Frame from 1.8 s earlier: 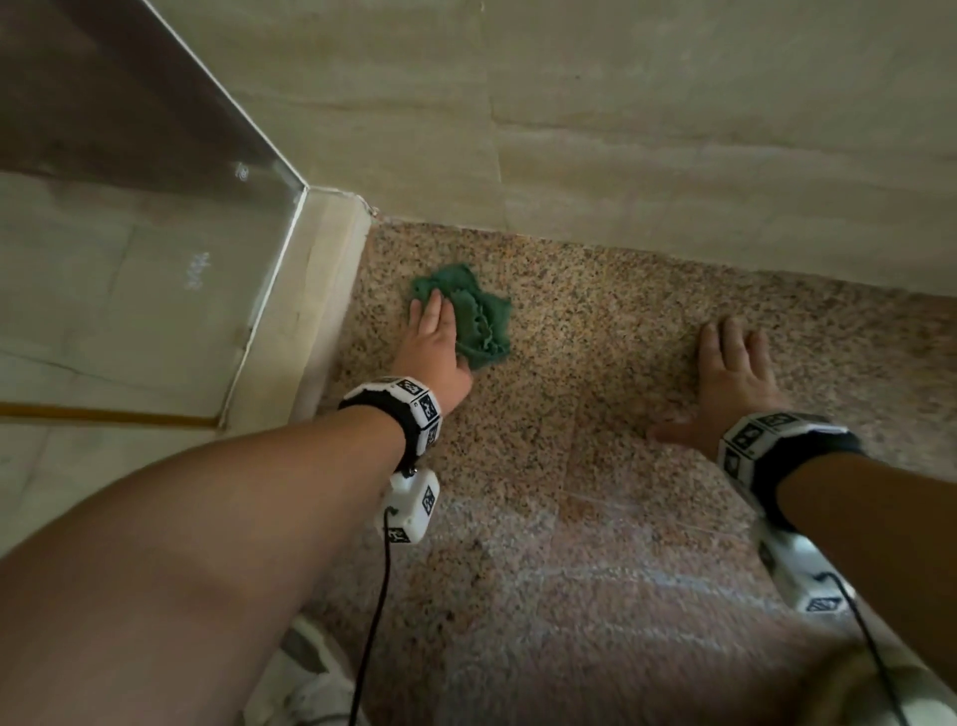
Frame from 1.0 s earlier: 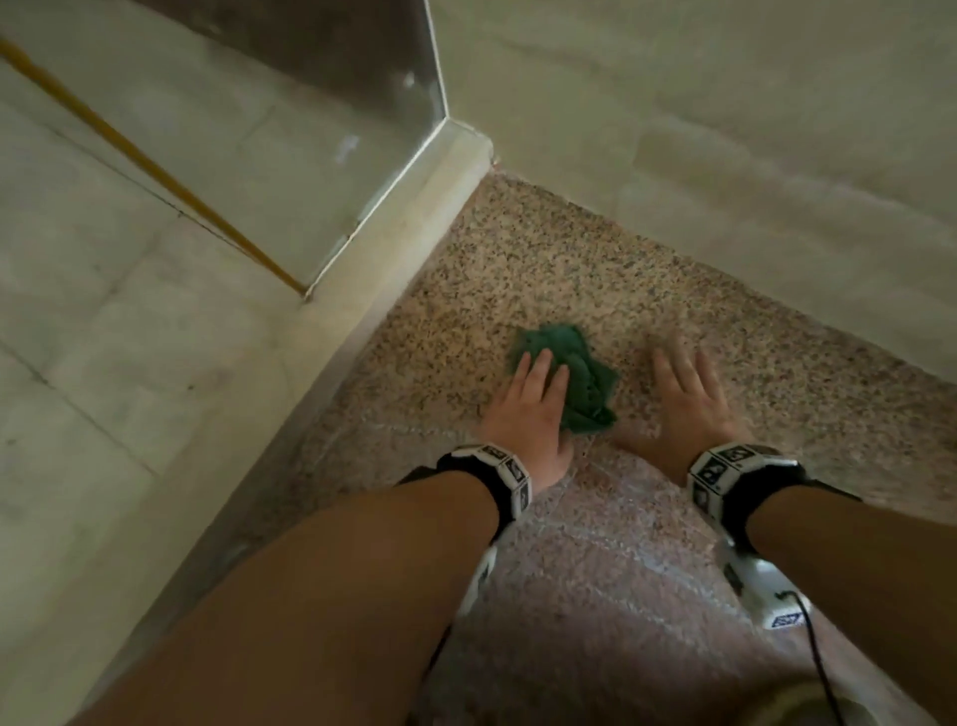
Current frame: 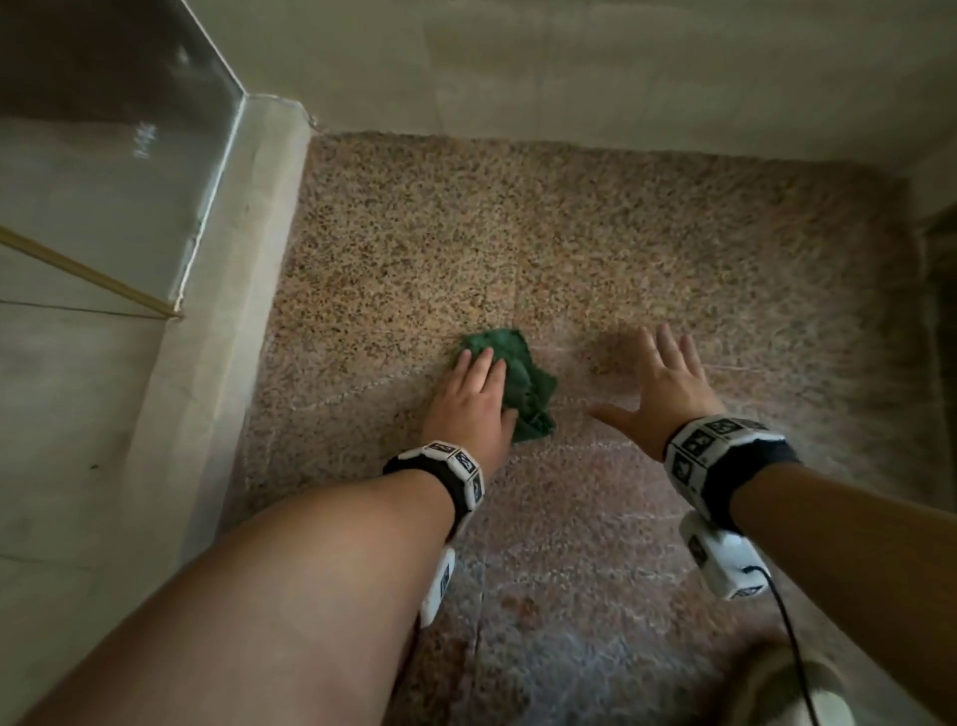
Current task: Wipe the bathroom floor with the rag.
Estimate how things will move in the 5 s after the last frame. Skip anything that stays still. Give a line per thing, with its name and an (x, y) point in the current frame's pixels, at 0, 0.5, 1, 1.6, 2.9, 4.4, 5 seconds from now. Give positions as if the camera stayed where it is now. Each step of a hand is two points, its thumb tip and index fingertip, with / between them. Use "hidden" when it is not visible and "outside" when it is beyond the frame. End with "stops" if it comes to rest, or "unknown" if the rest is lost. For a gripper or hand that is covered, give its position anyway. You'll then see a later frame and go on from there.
green rag: (507, 383) (593, 402) (507, 388) (471, 395) (593, 389) (541, 474) (471, 478)
left hand: (515, 401)/(498, 352) (601, 441)/(604, 378) (519, 423)/(498, 360) (481, 430)/(451, 368) (584, 438)/(582, 356) (545, 513)/(549, 443) (493, 521)/(477, 450)
right hand: (588, 403)/(645, 321) (612, 429)/(668, 332) (572, 447)/(616, 336) (570, 440)/(598, 338) (669, 490)/(710, 365) (570, 494)/(590, 366) (518, 505)/(555, 384)

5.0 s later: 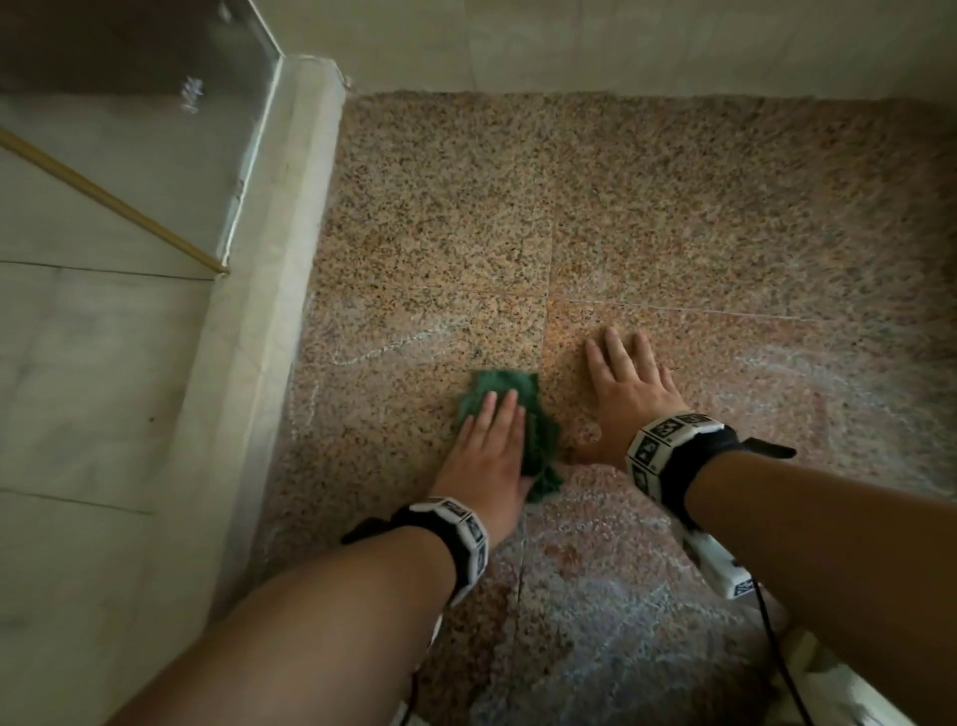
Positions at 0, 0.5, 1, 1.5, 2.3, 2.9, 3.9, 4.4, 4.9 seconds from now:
green rag: (510, 428) (431, 352) (497, 340) (366, 391) (359, 299) (327, 431) (371, 416) (367, 337) (443, 395)
left hand: (532, 470)/(516, 400) (440, 380)/(415, 324) (521, 378)/(503, 320) (383, 420)/(353, 370) (370, 323)/(339, 278) (349, 450)/(302, 411) (388, 446)/(354, 395) (389, 367)/(358, 315) (450, 431)/(447, 365)
right hand: (558, 454)/(594, 335) (506, 448)/(545, 332) (501, 446)/(547, 333) (506, 450)/(545, 330) stops

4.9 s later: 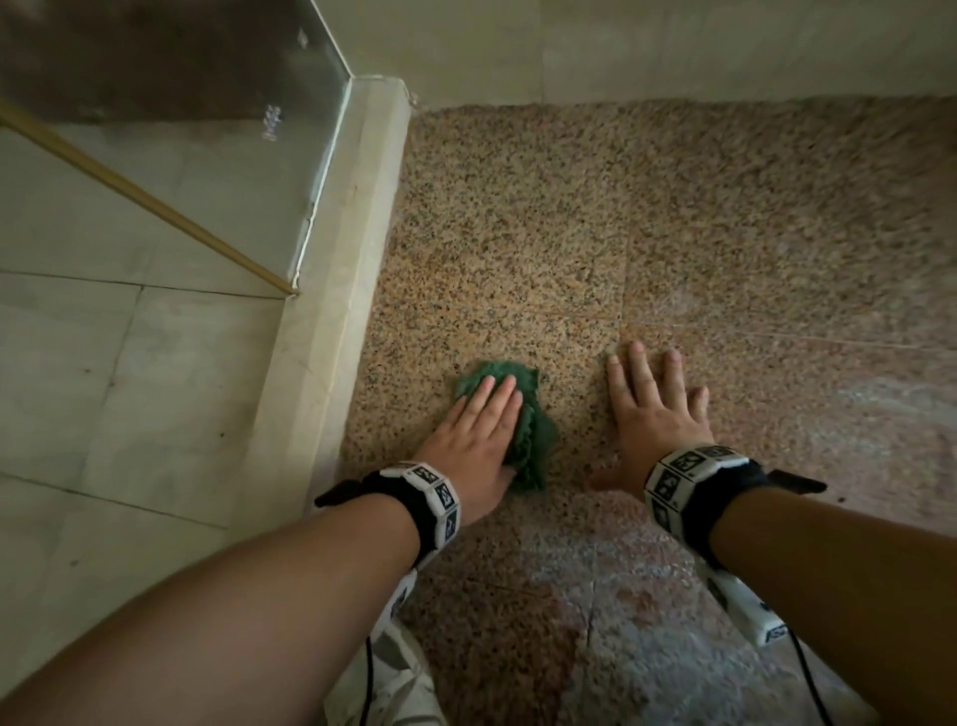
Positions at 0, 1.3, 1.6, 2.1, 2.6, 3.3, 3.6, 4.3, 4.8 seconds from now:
green rag: (507, 421) (675, 358) (672, 358) (624, 425) (558, 530) (576, 534) (760, 516) (617, 546) (557, 532)
left hand: (515, 459)/(512, 389) (690, 403)/(693, 331) (593, 376)/(590, 299) (539, 448)/(541, 357) (505, 478)/(529, 385) (508, 495)/(533, 393) (542, 491)/(541, 386) (523, 477)/(541, 386) (525, 467)/(541, 385)
right hand: (578, 484)/(617, 354) (670, 425)/(745, 327) (653, 386)/(678, 304) (570, 476)/(571, 399) (544, 610)/(502, 543) (552, 603)/(507, 538) (751, 578)/(710, 495) (659, 603)/(575, 567) (553, 606)/(498, 552)

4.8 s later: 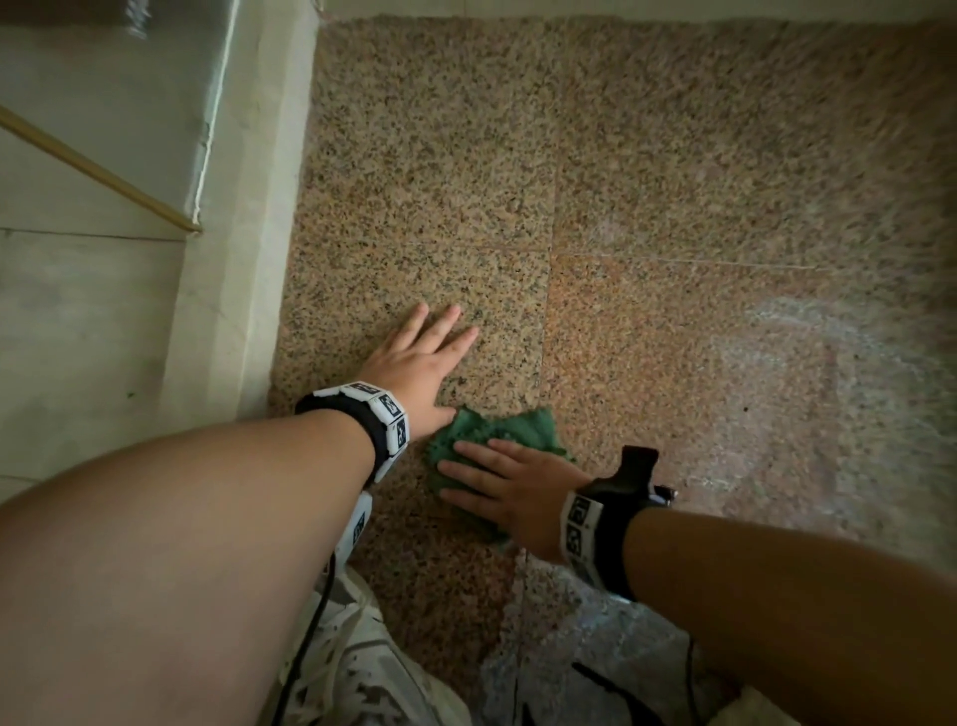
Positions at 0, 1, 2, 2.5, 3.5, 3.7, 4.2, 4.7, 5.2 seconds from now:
green rag: (495, 463) (690, 416) (785, 319) (699, 363) (784, 313) (841, 322) (637, 435) (735, 427) (622, 485)
left hand: (462, 403)/(475, 321) (592, 431)/(611, 330) (595, 431)/(610, 329) (595, 429)/(610, 327) (600, 431)/(607, 325) (602, 431)/(607, 325) (579, 420)/(607, 326) (598, 432)/(608, 327) (589, 422)/(609, 328)
right hand: (493, 531)/(439, 486) (638, 466)/(660, 373) (730, 348)/(791, 277) (647, 397)/(680, 312) (735, 329)/(790, 276) (774, 331)/(847, 288) (592, 489)/(598, 405) (692, 452)/(723, 375) (569, 519)/(579, 443)

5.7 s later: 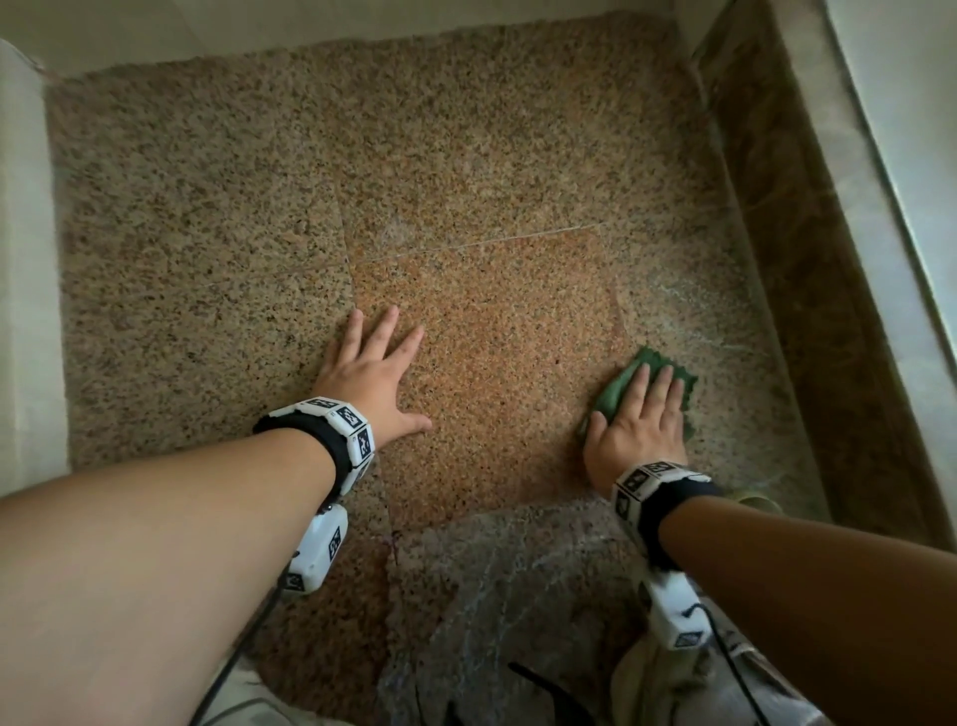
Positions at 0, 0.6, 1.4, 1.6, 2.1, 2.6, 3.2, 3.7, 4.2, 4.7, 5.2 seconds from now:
green rag: (644, 394) (558, 391) (636, 357) (555, 366) (631, 282) (549, 319) (701, 260) (721, 327) (591, 255) (676, 241) (727, 368)
left hand: (436, 416)/(420, 320) (446, 413)/(426, 318) (487, 411)/(475, 316) (488, 410)/(475, 315) (489, 409)/(474, 314) (485, 409)/(473, 315) (520, 386)/(495, 300) stops
right hand: (594, 410)/(648, 366) (527, 412)/(563, 351) (603, 382)/(634, 326) (517, 404)/(527, 337) (602, 305)/(631, 253) (513, 353)/(519, 290) (670, 277)/(705, 233) (686, 344)/(727, 302) (556, 281)/(566, 224) (650, 260)/(674, 213) (692, 381)/(742, 345)

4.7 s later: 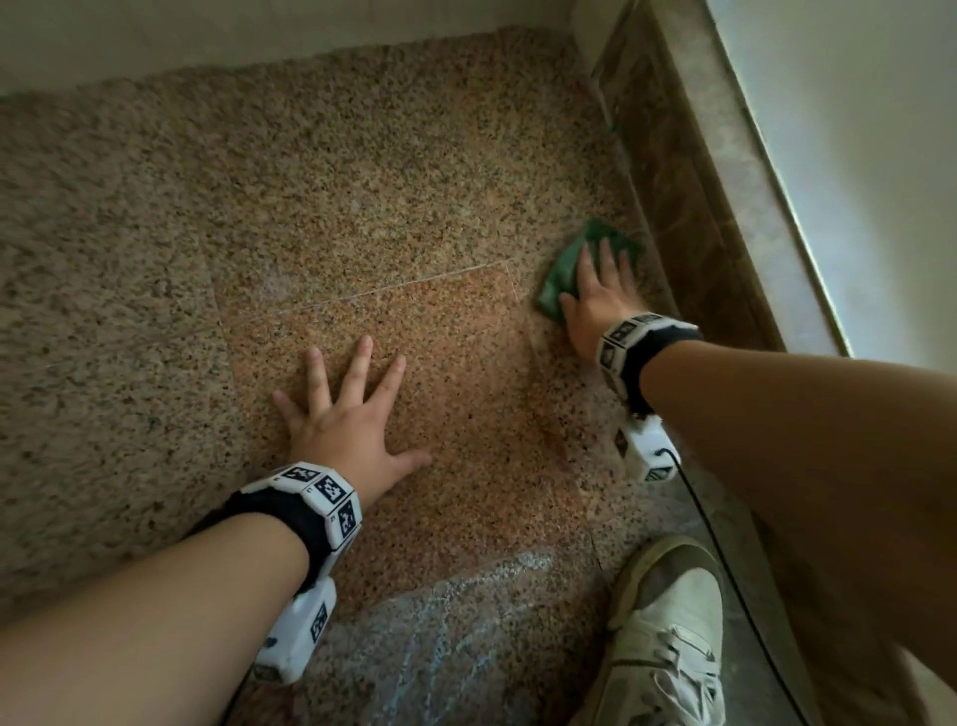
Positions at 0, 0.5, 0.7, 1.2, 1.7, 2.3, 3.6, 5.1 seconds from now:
green rag: (589, 272) (651, 403) (604, 416) (565, 424) (562, 424) (554, 419) (526, 488) (580, 519)
left hand: (434, 448)/(400, 351) (434, 448)/(401, 353) (434, 448)/(400, 352) (434, 452)/(401, 353) (435, 450)/(402, 351) (446, 457)/(399, 372) (448, 550)/(431, 472) (486, 535)/(454, 460)
right hand: (563, 294)/(586, 242) (616, 420)/(664, 377) (558, 441)/(596, 383) (522, 461)/(541, 395) (519, 463)/(538, 394) (514, 456)/(522, 390) (483, 525)/(499, 457) (544, 569)/(556, 492)

